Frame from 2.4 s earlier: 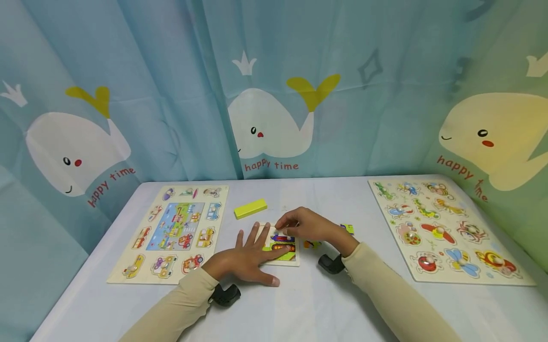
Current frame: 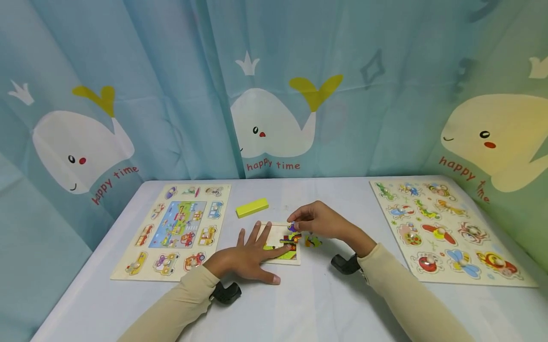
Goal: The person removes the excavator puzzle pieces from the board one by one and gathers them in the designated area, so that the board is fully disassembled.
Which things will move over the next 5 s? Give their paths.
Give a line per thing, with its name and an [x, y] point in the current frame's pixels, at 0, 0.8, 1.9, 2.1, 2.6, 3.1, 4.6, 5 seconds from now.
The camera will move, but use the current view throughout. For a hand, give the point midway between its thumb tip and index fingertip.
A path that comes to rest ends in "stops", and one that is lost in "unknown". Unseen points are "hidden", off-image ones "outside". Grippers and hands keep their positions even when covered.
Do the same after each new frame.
purple and red center jigsaw piece: [294, 228] [316, 232] [327, 240] [329, 242] [330, 243] stops
right hand: [303, 224] [329, 229] [338, 234] [339, 235] [339, 231] [340, 235] [299, 231] [297, 232]

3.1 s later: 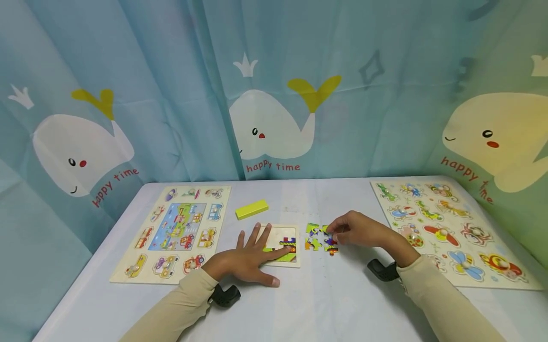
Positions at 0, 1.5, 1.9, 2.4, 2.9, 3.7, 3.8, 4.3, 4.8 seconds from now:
purple striped edge jigsaw piece: [289, 241] [289, 241] [289, 241] [289, 239] [289, 241] [298, 237] [299, 234] [309, 234] [337, 237]
right hand: [340, 237] [299, 232] [297, 233] [296, 235] [296, 241] [307, 230] [308, 226] [319, 226] [346, 231]

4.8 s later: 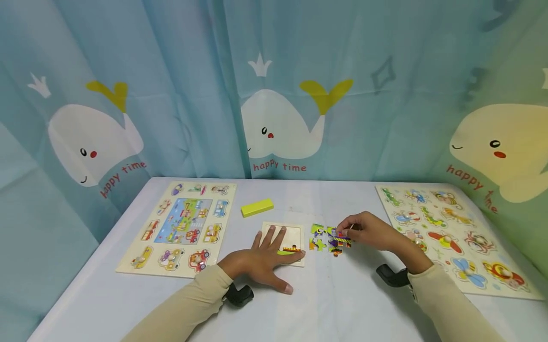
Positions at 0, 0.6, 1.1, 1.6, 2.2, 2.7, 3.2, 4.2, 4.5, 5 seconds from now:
purple striped edge jigsaw piece: [342, 238] [351, 248] stops
right hand: [350, 233] [359, 244] [360, 242] [360, 236] [342, 226] [303, 228] [280, 239] [277, 241] [278, 248] [282, 238]

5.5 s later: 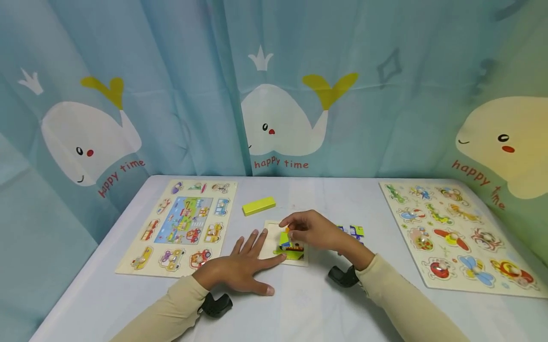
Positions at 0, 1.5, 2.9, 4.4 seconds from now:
green and blue corner jigsaw piece: [285, 238] [321, 258] stops
right hand: [297, 232] [332, 254] [309, 233] [299, 245]

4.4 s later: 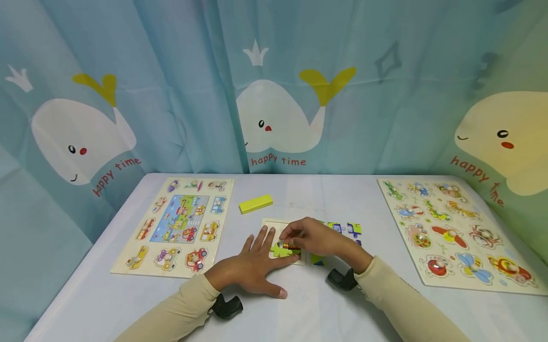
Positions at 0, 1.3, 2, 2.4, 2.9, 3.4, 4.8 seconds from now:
lime green edge jigsaw piece: [282, 251] [281, 250] [284, 246] [293, 245] [304, 246] [320, 249] [338, 259]
right hand: [296, 243] [293, 244] [295, 239] [304, 238] [316, 239] [331, 243] [349, 252]

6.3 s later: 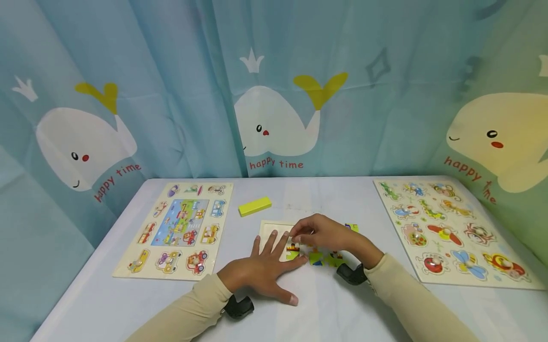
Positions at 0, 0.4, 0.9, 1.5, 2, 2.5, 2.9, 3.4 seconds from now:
green and orange corner jigsaw piece: [293, 252] [293, 252] [293, 251] [292, 252] [290, 252] [304, 246] [325, 244] [351, 250]
right hand: [305, 239] [304, 241] [303, 241] [302, 243] [301, 246] [313, 239] [334, 237] [359, 242]

